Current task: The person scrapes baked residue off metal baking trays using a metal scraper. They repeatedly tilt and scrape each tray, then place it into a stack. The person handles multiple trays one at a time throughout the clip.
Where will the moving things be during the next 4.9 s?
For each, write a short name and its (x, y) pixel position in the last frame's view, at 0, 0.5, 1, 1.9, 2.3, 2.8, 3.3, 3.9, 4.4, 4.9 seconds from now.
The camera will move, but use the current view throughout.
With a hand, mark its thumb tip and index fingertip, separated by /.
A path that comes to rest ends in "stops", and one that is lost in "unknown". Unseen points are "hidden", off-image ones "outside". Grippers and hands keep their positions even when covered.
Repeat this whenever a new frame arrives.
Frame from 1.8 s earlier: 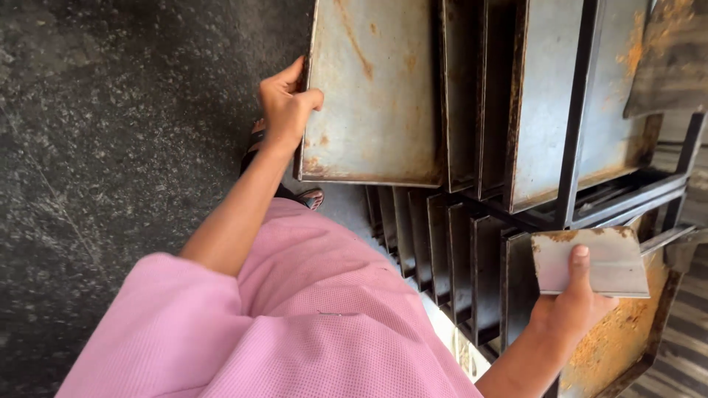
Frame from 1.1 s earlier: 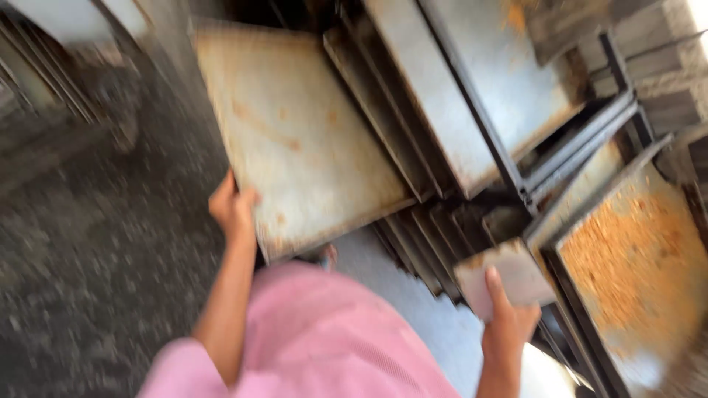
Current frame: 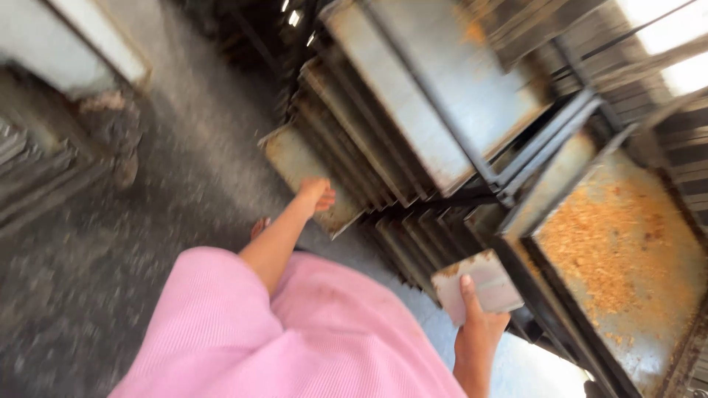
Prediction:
flat metal scraper: (477, 287) (413, 260) (388, 274) (376, 274) (397, 244) (443, 278) (550, 282) (449, 109) (383, 113) (386, 87)
metal baking tray with orange residue spots: hidden (322, 175) (313, 153) (306, 156) (265, 173) (148, 119) (374, 48) (431, 5) (451, 44) (466, 72)
left hand: (330, 184)/(334, 187) (316, 171)/(313, 170) (312, 161)/(304, 153) (294, 166)/(285, 157) (217, 191)/(202, 181) outside outside outside unknown
right hand: (465, 283)/(484, 271) (395, 257)/(408, 252) (375, 269)/(386, 275) (361, 267)/(368, 268) (386, 248)/(389, 251) (434, 277)/(431, 266) (541, 266)/(561, 262) (441, 117)/(452, 85) (399, 124)/(390, 101) (402, 104)/(396, 89)

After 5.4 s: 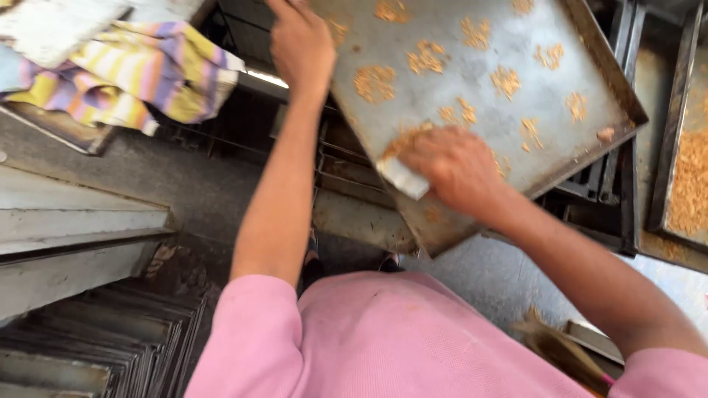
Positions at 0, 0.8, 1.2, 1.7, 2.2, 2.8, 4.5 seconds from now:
flat metal scraper: (404, 175) (376, 67) (412, 152) outside (506, 171) (458, 78) (508, 19)
metal baking tray with orange residue spots: (470, 88) (476, 103) (466, 79) (455, 83) (453, 84) (452, 85) (441, 97)
left hand: outside outside outside outside outside (291, 0)/outside (299, 17)/outside
right hand: (420, 166)/(402, 149) (389, 79)/(373, 55) (447, 162)/(416, 135) (359, 3)/outside (515, 186)/(489, 152) (482, 66)/(477, 62) (537, 23)/(530, 5)

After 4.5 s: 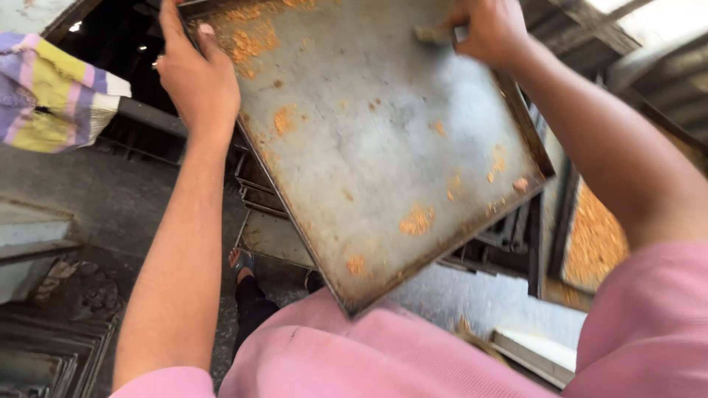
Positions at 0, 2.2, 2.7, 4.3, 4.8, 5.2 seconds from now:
flat metal scraper: (437, 36) (369, 209) (417, 167) (366, 241) (364, 254) (371, 250)
metal baking tray with orange residue spots: (371, 122) hidden (367, 91) hidden hidden hidden
right hand: (463, 43)/(457, 25) (387, 218)/(390, 211) (430, 188)/(432, 185) (376, 246)/(361, 240) (370, 247)/(350, 239) (379, 241)/(358, 234)

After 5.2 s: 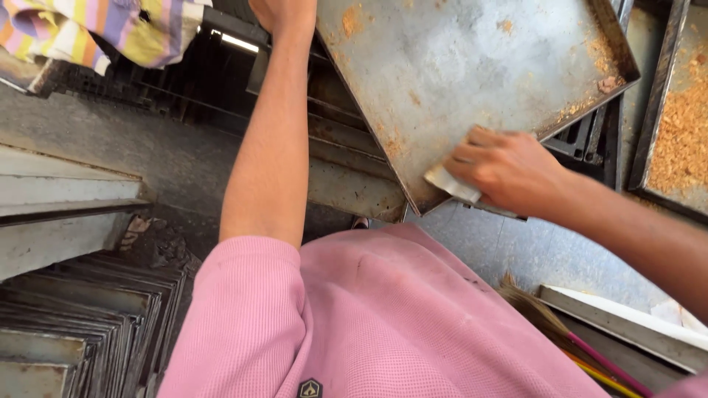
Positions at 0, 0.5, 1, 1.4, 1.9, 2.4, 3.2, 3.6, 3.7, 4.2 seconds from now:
flat metal scraper: (455, 179) (356, 88) (323, 4) (341, 11) outside outside (407, 88) (454, 146) (487, 164) outside
metal baking tray with orange residue spots: hidden (446, 39) (461, 40) (457, 40) (464, 7) (464, 7) (466, 39) (461, 50) (460, 53) (438, 60)
right hand: (462, 171)/(442, 163) (385, 91)/(375, 83) (355, 18)/(351, 7) (372, 20)/(366, 12) outside outside unknown

